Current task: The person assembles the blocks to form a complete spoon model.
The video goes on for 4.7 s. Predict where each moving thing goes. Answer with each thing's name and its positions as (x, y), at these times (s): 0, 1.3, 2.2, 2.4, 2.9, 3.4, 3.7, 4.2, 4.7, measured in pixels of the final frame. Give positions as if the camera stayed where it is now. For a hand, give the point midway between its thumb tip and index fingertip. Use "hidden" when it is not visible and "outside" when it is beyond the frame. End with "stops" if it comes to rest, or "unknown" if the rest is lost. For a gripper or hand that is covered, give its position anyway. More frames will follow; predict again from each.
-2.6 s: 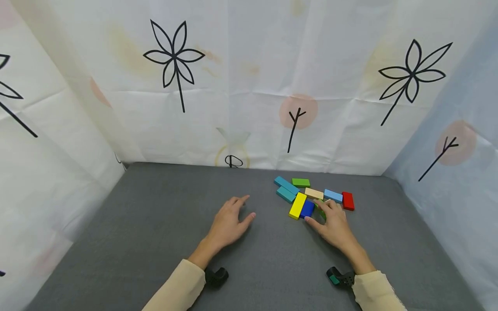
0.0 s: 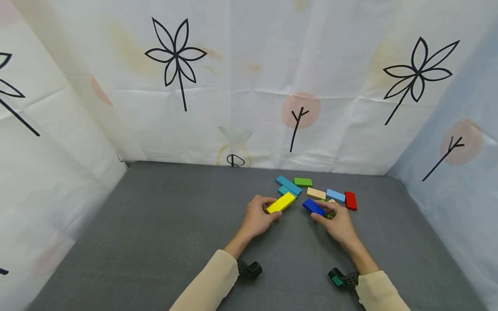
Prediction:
long yellow block: (281, 204) (243, 206) (248, 215) (249, 217) (252, 218) stops
dark blue block: (314, 208) (277, 203) (277, 205) (277, 205) (276, 206) (274, 205) (264, 200) (256, 199) (256, 199)
left hand: (279, 208) (241, 212) (247, 219) (249, 217) stops
right hand: (313, 209) (275, 205) (275, 207) (275, 207) (275, 207) (272, 206) (263, 200) (256, 199) (256, 199)

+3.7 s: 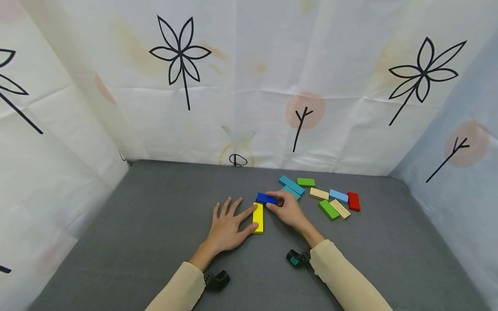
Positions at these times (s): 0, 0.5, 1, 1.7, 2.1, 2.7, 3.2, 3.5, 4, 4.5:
short teal block: (290, 191) (290, 191) (290, 191) (290, 191) (289, 194) (288, 198) (284, 201) (284, 206) (269, 235) (259, 244)
right hand: (266, 200) (259, 199) (259, 199) (259, 198) (274, 191) (286, 202) (284, 202) (282, 209) (265, 237) (254, 245)

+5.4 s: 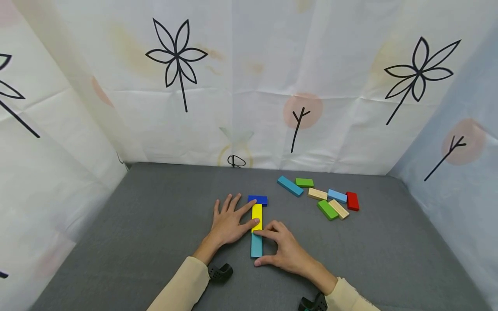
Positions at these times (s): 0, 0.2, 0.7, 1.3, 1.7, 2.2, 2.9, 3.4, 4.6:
green block: (328, 210) (328, 210) (328, 210) (325, 212) (318, 217) (268, 254) (257, 267) stops
right hand: (252, 249) (254, 247) (289, 219) (319, 213) (315, 220) (265, 255) (250, 271) stops

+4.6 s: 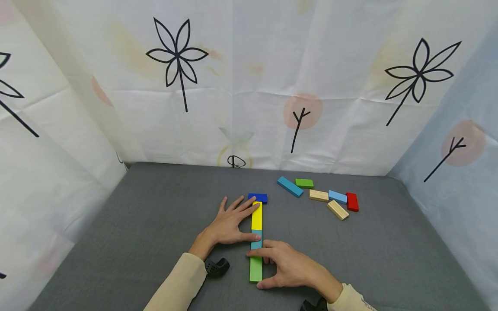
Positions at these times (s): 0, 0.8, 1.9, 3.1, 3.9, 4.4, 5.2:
long teal block: (290, 187) (290, 187) (269, 185) (258, 190) stops
green block: (304, 183) (304, 183) (304, 183) (304, 183) (304, 183) (302, 180) (276, 178)
right hand: (250, 272) (281, 209) (273, 187) (262, 189) (286, 180) (296, 182) (275, 179)

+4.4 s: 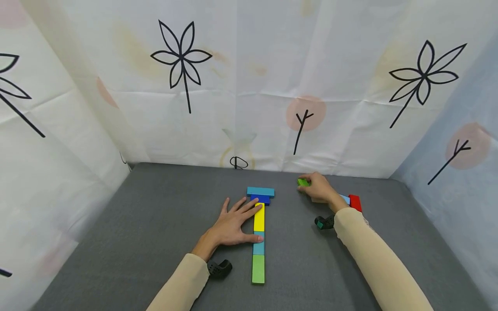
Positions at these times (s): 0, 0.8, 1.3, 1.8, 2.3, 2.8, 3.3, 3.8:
green block: (305, 182) (279, 179) (252, 178) (249, 179) stops
right hand: (298, 184) (277, 180) (249, 177) (247, 179) (247, 177) (248, 178) (247, 178) (257, 176)

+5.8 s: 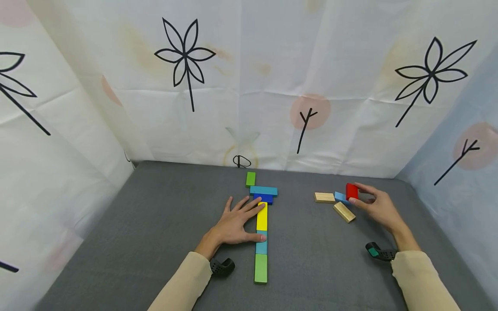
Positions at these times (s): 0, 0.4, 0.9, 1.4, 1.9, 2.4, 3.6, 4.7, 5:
red block: (352, 192) (314, 181) (280, 179) (276, 180) stops
plain wooden block: (345, 212) (345, 212) (345, 212) (345, 212) (345, 212) (345, 212) hidden (344, 211) (333, 207)
right hand: (352, 192) (314, 183) (279, 179) (275, 179) (275, 180) (275, 180) (320, 194) (343, 212) (331, 206)

